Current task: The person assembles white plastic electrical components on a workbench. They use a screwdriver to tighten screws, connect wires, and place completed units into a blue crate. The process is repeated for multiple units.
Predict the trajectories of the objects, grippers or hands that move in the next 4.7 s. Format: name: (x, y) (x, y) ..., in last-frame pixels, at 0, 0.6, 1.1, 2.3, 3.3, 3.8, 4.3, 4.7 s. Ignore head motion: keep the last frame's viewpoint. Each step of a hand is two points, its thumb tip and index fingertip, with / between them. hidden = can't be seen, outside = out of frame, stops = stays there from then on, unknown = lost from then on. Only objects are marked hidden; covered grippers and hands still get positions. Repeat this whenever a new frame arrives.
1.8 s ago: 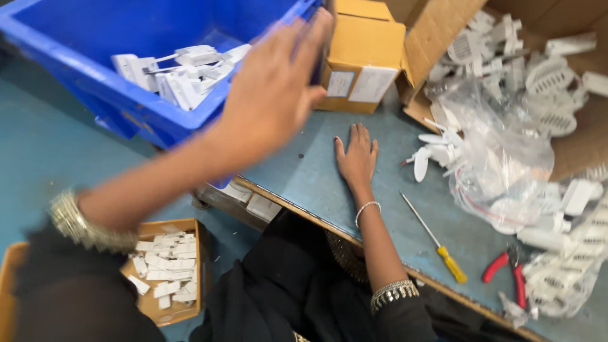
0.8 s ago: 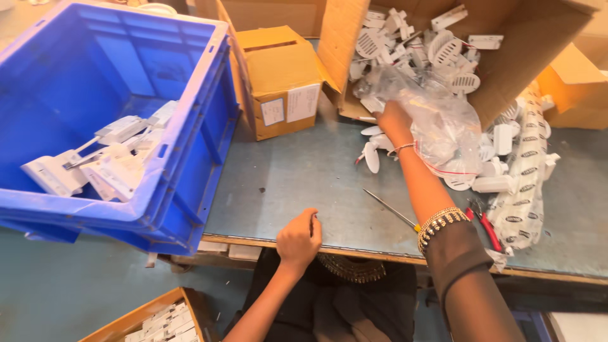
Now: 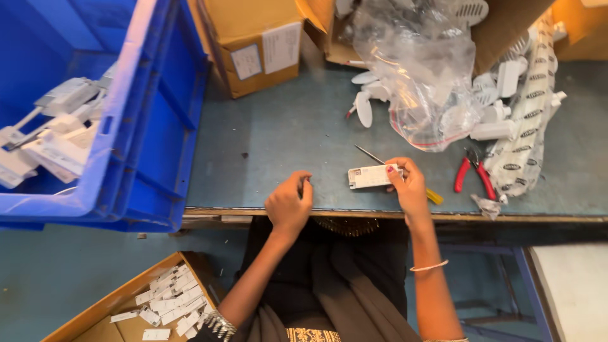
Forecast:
white track adapter with oval plate: (369, 100) (364, 100) (364, 95) (288, 120) (341, 138) (298, 142) (299, 143) (299, 147)
left hand: (307, 182)/(307, 178) (339, 110)/(350, 107) (342, 98)/(349, 99) (288, 85)/(283, 87) (335, 164)/(334, 160) (314, 169)/(308, 167) (317, 176)/(315, 168) (320, 174)/(317, 169)
right hand: (388, 166)/(386, 160) (378, 171)/(383, 168) (377, 169)/(380, 167) (382, 170)/(384, 168) (343, 178)/(346, 172) (338, 169)/(334, 159) (327, 183)/(325, 174) (330, 178)/(333, 177)

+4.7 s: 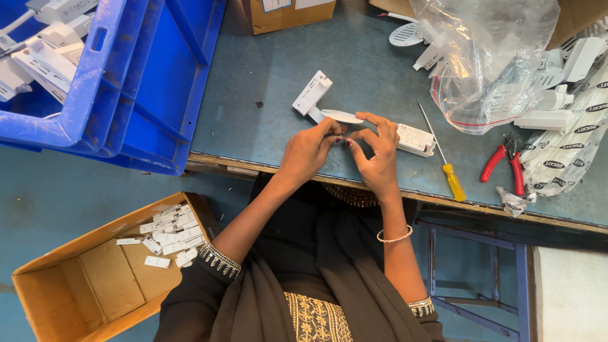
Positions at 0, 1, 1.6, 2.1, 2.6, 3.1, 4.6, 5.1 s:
white rectangular LED driver: (412, 140) (407, 138) (373, 160) stops
white track adapter with oval plate: (321, 104) (322, 105) (321, 104) (321, 117) (322, 112) (326, 111) (340, 112) (343, 110)
yellow-handled screwdriver: (445, 161) (445, 161) (445, 161) (485, 157) (441, 161) (422, 161) (405, 148) (408, 149)
left hand: (337, 137)/(335, 132) (335, 137)/(335, 133) (337, 137)/(338, 132) (344, 149)/(343, 143) (348, 151)/(347, 145) (340, 149)/(348, 142) (353, 154)/(352, 145) (345, 150)/(348, 145)
right hand: (347, 144)/(350, 143) (379, 135)/(384, 130) (407, 160)/(423, 147) (490, 161)/(500, 159) (554, 169)/(480, 183) (500, 156)/(467, 179) (471, 118)/(445, 154) (472, 120)/(447, 154)

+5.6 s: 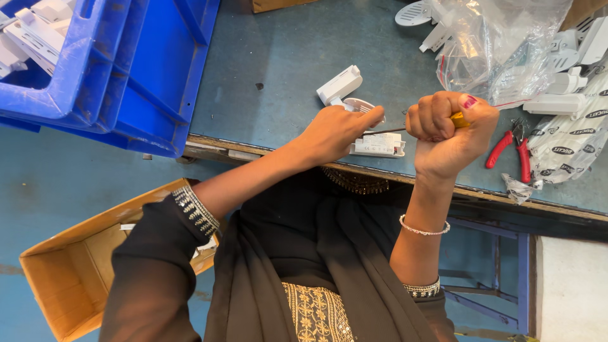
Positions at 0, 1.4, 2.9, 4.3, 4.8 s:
white track adapter with oval plate: (345, 94) (355, 99) (361, 108) (364, 105) (365, 102)
yellow-handled screwdriver: (413, 127) (411, 133) (427, 148) (424, 145) (418, 143)
left hand: (355, 133)/(372, 119) (359, 138)/(359, 128) (363, 155)/(362, 148) (366, 153)/(364, 146) (366, 146)/(366, 141)
right hand: (476, 100)/(451, 136) (476, 107)/(455, 149) (518, 136)/(484, 174) (516, 132)/(482, 171) (503, 128)/(475, 164)

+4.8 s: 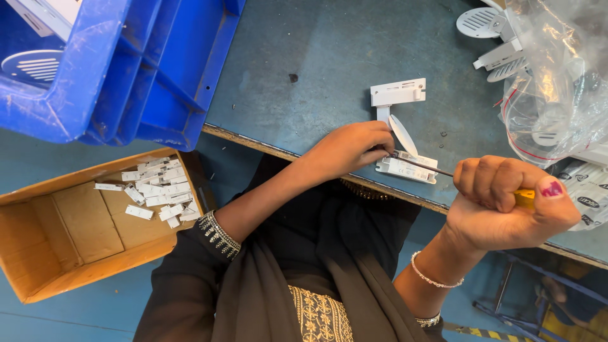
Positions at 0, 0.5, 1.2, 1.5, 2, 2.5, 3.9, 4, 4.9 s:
white rectangular LED driver: (408, 167) (408, 167) (408, 167) (408, 167) (408, 167) (408, 162) (416, 158) (411, 160) (411, 160)
white track adapter with oval plate: (396, 108) (391, 103) (390, 97) (386, 95) (383, 96) (381, 96) (372, 102) (371, 102) (360, 107)
yellow-handled screwdriver: (458, 177) (458, 174) (472, 168) (509, 183) (484, 160) (488, 164) stops
clear zip bag of parts: (556, 81) (556, 81) (556, 81) (556, 81) (556, 81) (556, 81) (556, 81) (556, 81) (554, 33)
left hand: (388, 157)/(388, 151) (384, 152)/(382, 149) (380, 141)/(379, 139) (378, 142)/(378, 137) (370, 143)/(374, 139) (370, 140)/(373, 136) (383, 113)/(379, 105) (383, 115)/(382, 99) (355, 74)/(353, 73)
right hand: (562, 186)/(511, 209) (544, 169)/(503, 194) (559, 149)/(507, 178) (583, 208)/(546, 208) (443, 161)/(461, 149) (385, 164)/(410, 146) (402, 156)/(419, 141) (438, 144)/(452, 128) outside

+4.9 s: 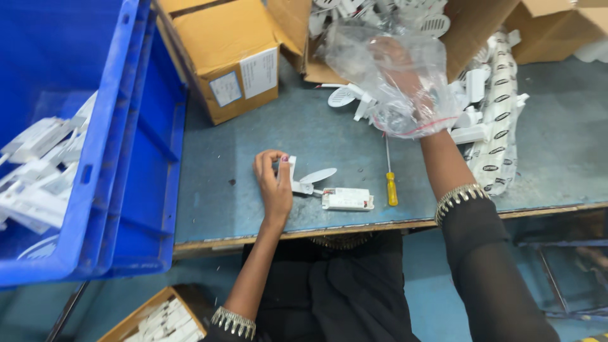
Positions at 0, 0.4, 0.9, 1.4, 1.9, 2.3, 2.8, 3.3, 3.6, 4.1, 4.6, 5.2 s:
clear zip bag of parts: (394, 81) (401, 78) (388, 77) (393, 84) (386, 89) (377, 115) stops
left hand: (285, 159)/(285, 159) (285, 160)/(285, 161) (291, 158)/(290, 157) (293, 154)/(294, 154) (292, 150)/(291, 151) (295, 164)/(292, 161) (329, 193)/(329, 179) (332, 191)/(327, 185) (332, 190)/(327, 187) (330, 193)/(331, 186) (329, 195)/(330, 188) (327, 200)/(336, 189)
right hand: (366, 60)/(362, 44) (362, 56)/(359, 46) (322, 67)/(323, 63) (352, 48)/(345, 36) (409, 117)/(413, 106) (376, 165)/(375, 157) (366, 142)/(360, 139) (359, 185)/(359, 177) (353, 199)/(347, 188) (354, 199)/(353, 183) (351, 201)/(358, 190) (359, 200)/(355, 192)

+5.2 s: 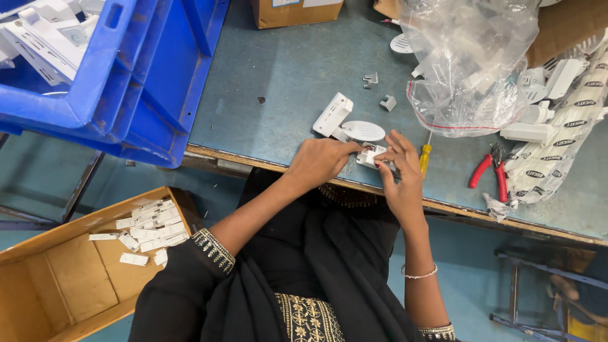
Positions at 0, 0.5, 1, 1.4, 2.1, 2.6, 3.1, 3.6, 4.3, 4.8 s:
small grey plastic terminal cover: hidden hidden hidden hidden hidden hidden hidden (365, 188) (389, 151) (392, 141)
left hand: (347, 154)/(360, 146) (350, 150)/(360, 138) (351, 149)/(360, 137) (349, 150)/(356, 139) (346, 149)/(355, 138) (343, 147)/(352, 138) (338, 173)/(350, 169) (363, 188)/(371, 174) (357, 158)/(361, 140) (359, 158)/(360, 139)
right hand: (379, 164)/(379, 155) (391, 154)/(403, 126) (380, 155)/(394, 145) (409, 142)/(409, 137) (370, 207)/(366, 217) (321, 195)/(319, 181) (351, 215)/(346, 211) (372, 194)/(375, 176) (394, 159)/(397, 141) (396, 150)/(397, 134)

